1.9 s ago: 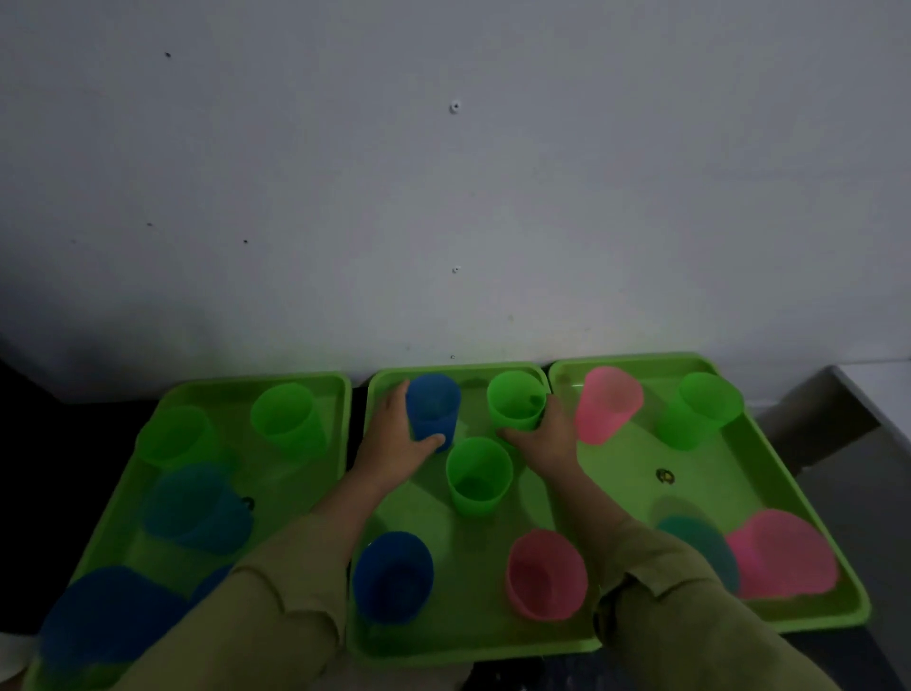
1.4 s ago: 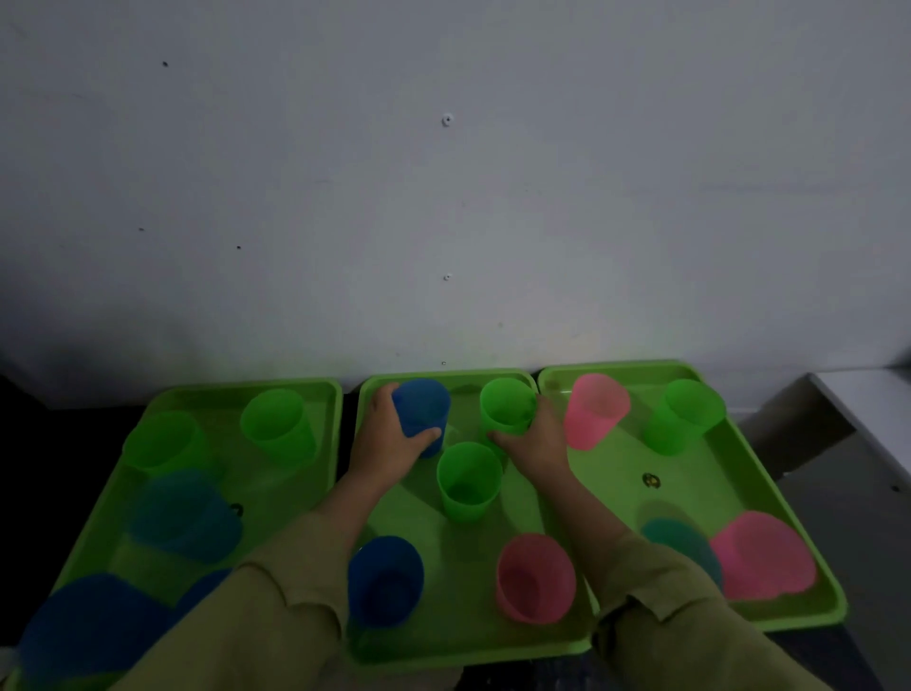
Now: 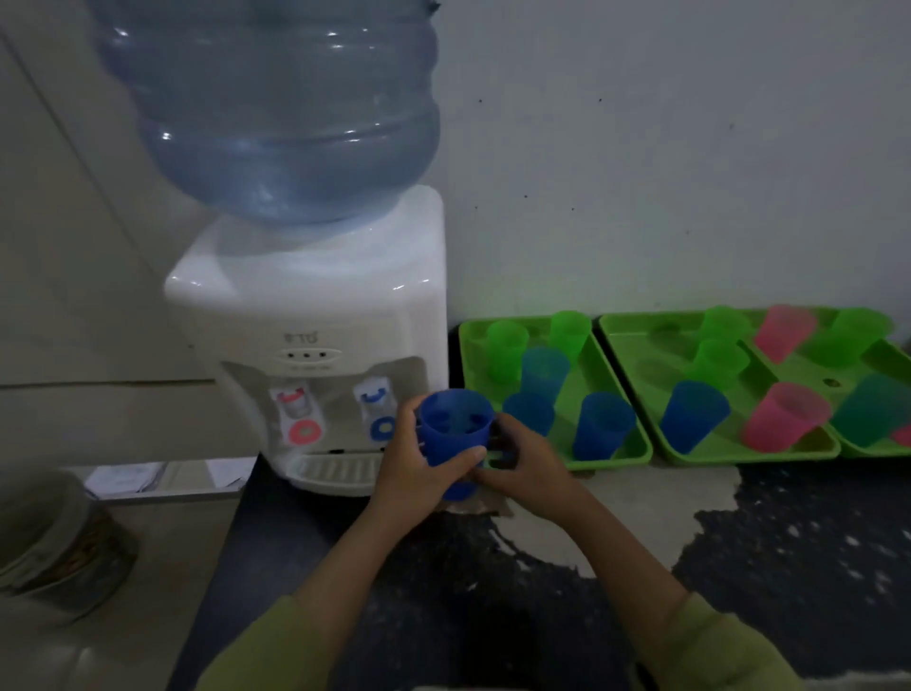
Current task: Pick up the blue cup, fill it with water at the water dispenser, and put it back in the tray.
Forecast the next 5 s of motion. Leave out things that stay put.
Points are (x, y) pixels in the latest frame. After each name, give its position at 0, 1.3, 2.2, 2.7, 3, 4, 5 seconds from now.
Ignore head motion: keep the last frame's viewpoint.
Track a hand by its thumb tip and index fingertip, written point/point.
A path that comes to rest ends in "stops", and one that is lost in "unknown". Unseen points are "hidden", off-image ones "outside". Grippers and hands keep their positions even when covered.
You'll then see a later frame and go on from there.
blue plastic cup: (455, 439) (306, 450) stops
red and white tap lever: (302, 425) (302, 425) (301, 435) (300, 412) (301, 410) (296, 404) (294, 405)
left hand: (478, 447)/(442, 396) (326, 463)/(295, 426) (310, 471)/(288, 423) (314, 471)/(288, 422) stops
right hand: (459, 465)/(469, 418) (333, 441)/(335, 429) (322, 434)/(335, 444) (324, 399)/(326, 422) (325, 397)/(323, 419) (317, 391)/(316, 411) (320, 393)/(315, 413)

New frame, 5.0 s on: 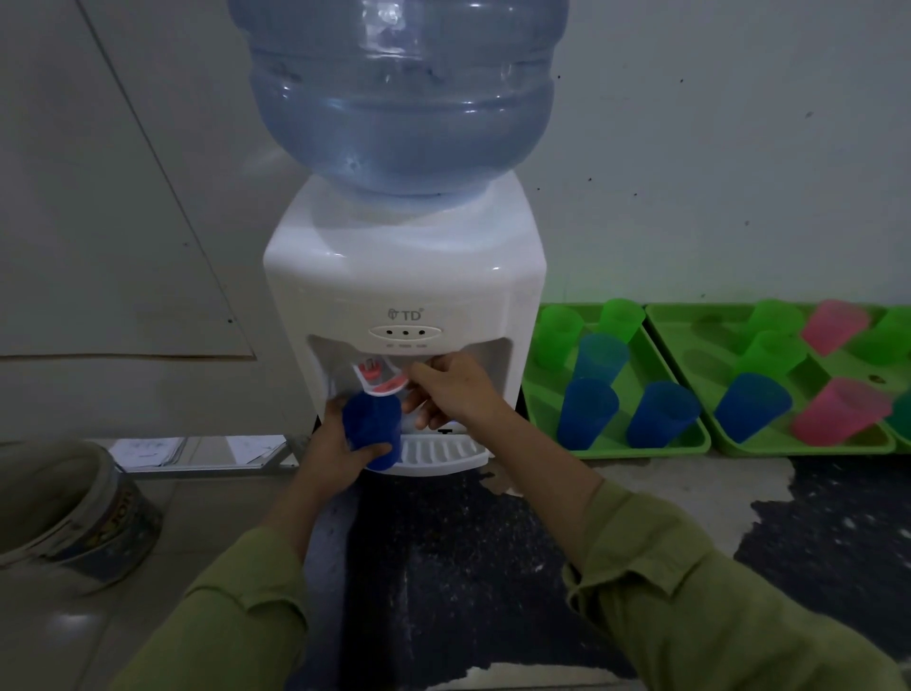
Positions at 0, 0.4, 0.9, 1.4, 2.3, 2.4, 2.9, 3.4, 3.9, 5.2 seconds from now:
blue plastic cup: (373, 430) (373, 429) (372, 429) (373, 430) (370, 433) (371, 434) (377, 452) (456, 480) (651, 402) (705, 303)
red and white tap lever: (386, 383) (386, 382) (385, 382) (381, 392) (377, 407) stops
left hand: (389, 448)/(357, 398) (388, 448)/(356, 397) (387, 447)/(357, 399) (390, 445)/(357, 397) (389, 445)/(360, 404) (389, 446)/(362, 406) (397, 464)/(362, 424) (476, 502)/(441, 446) (672, 428)/(630, 358) (702, 387)/(685, 365)
right hand: (410, 372)/(403, 392) (409, 372)/(403, 392) (408, 373)/(403, 393) (404, 385)/(404, 402) (393, 396)/(406, 410) (394, 397)/(408, 412) (434, 443)/(438, 443) (478, 529)/(480, 453) (638, 438)/(643, 380) (700, 324)/(703, 299)

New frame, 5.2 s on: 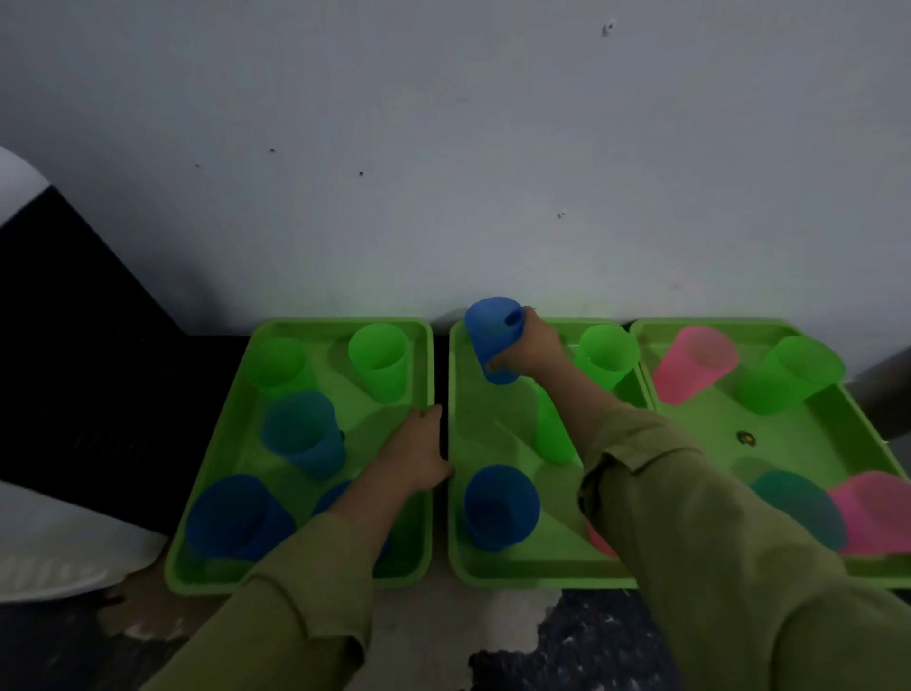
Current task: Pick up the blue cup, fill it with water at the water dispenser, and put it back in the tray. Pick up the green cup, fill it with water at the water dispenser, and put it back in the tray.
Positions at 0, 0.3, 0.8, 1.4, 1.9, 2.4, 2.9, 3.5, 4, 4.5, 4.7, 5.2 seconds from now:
blue plastic cup: (495, 336) (496, 347) (502, 359) (498, 368) stops
green plastic cup: (557, 432) (557, 432) (557, 432) (572, 432) (501, 421) (178, 542) outside outside outside outside outside outside
left hand: (455, 470)/(451, 429) (456, 471)/(445, 411) (454, 471)/(440, 418) (454, 465)/(443, 425) (473, 479)/(439, 381) (255, 566)/(204, 449) outside outside outside outside outside outside
right hand: (488, 366)/(511, 323) (489, 376)/(509, 332) (502, 381)/(525, 346) (547, 446)/(566, 380) (474, 411)/(507, 326) (99, 551)/(193, 410) outside/(27, 463) outside outside/(0, 488) outside/(44, 577) outside outside/(10, 556)

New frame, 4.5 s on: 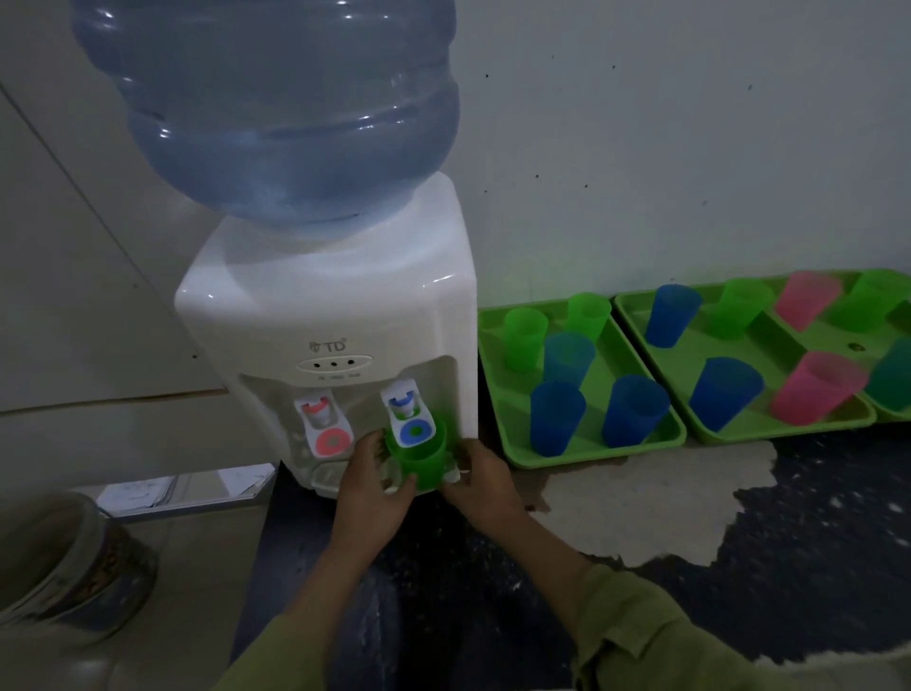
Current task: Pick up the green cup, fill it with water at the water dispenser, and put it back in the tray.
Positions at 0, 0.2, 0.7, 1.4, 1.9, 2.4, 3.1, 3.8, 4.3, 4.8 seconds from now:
left hand: (412, 477)/(392, 436) (398, 447)/(393, 423) (393, 432)/(393, 432) (371, 418)/(384, 430) (337, 354)/(318, 328) (362, 317)/(335, 278) (361, 316)/(337, 279) (359, 317)/(334, 279) (341, 342)/(318, 336) (377, 417)/(385, 440)
right hand: (439, 481)/(450, 452) (407, 480)/(429, 440) stops

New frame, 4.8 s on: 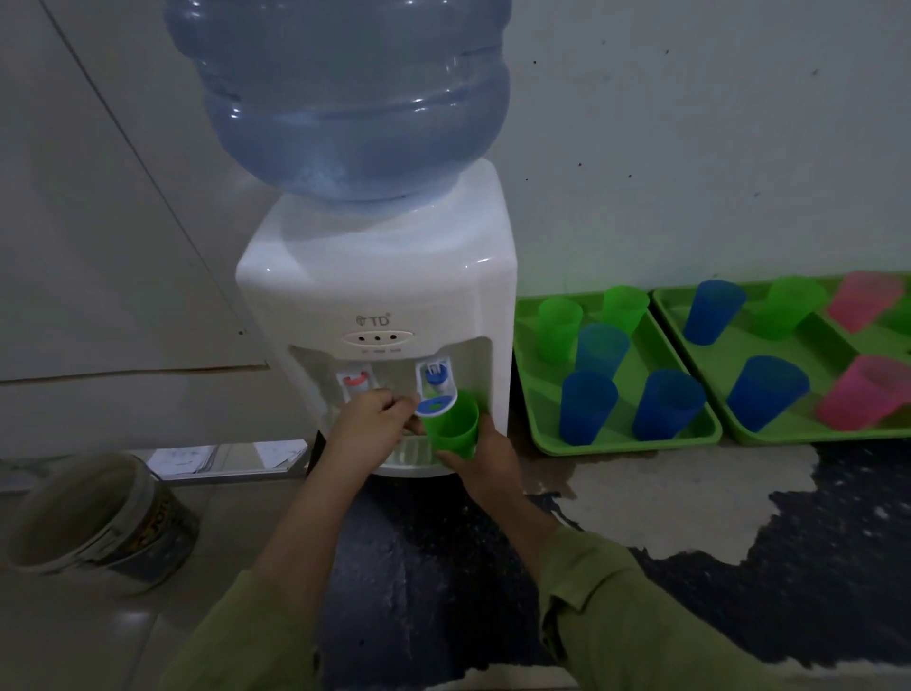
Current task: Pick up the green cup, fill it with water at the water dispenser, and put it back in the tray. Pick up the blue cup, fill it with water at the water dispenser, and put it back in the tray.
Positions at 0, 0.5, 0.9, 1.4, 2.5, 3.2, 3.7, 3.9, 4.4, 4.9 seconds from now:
green plastic cup: (451, 427) (455, 432) (456, 434) (462, 449) (754, 296) (756, 339) (774, 333) (781, 338) stops
blue plastic cup: (766, 392) (766, 392) (766, 392) (766, 392) (766, 392) (766, 392) (766, 392) (766, 392) (762, 370) (634, 376)
left hand: (414, 393)/(421, 415) (429, 410)/(425, 424) (427, 409)/(428, 416) (418, 432)/(416, 428) (697, 338)/(691, 331) (749, 345)/(739, 335) (751, 346)/(740, 335) (742, 342)/(734, 330) (710, 361)/(700, 350) (651, 405)/(609, 348)
right hand: (435, 454)/(466, 418) (433, 453)/(464, 421) (436, 451)/(460, 420) (452, 477)/(480, 442) (753, 312)/(787, 286) (767, 348)/(786, 325) (781, 335)/(822, 301) (773, 350)/(779, 321) (762, 370)/(767, 326) (628, 371)/(644, 317)

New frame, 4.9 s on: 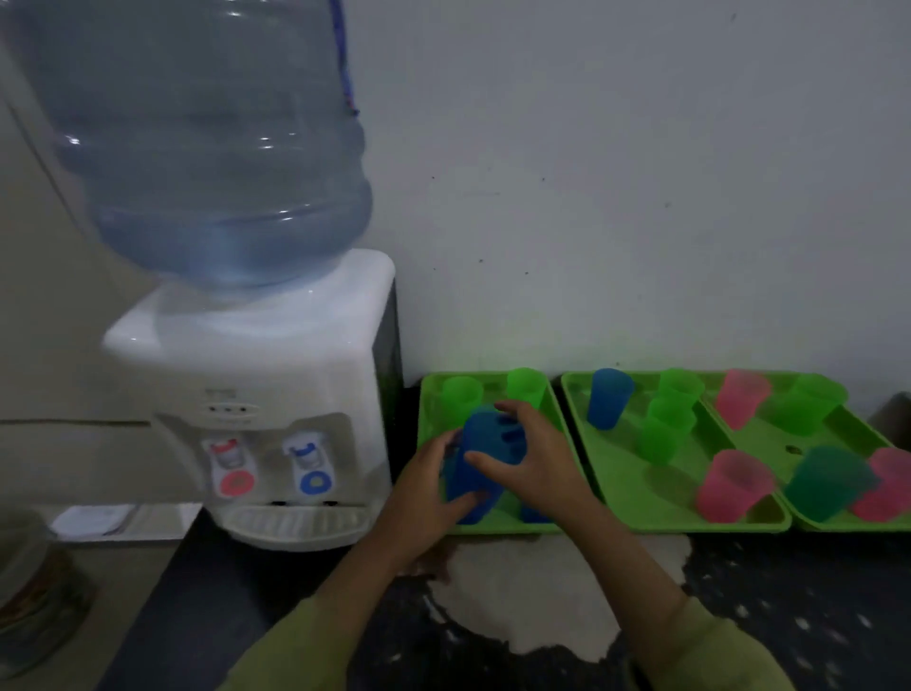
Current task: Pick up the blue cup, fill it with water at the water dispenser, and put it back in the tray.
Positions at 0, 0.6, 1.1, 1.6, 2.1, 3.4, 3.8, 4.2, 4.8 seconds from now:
blue plastic cup: (484, 459) (270, 589) (234, 528) (252, 503) (254, 505) (258, 494) stops
left hand: (489, 488)/(464, 430) (287, 592)/(272, 546) (250, 520)/(227, 494) (261, 526)/(237, 481) (261, 526)/(243, 480) (179, 485)/(193, 499) (164, 446)/(170, 477) (147, 376)/(128, 338) (156, 354)/(149, 328)
right hand: (466, 454)/(492, 403) (259, 535)/(300, 484) (244, 507)/(270, 478) (264, 477)/(272, 485) (256, 472)/(258, 497) (215, 520)/(263, 472) (215, 522)/(265, 471) (219, 518)/(272, 470) (221, 516)/(268, 468)

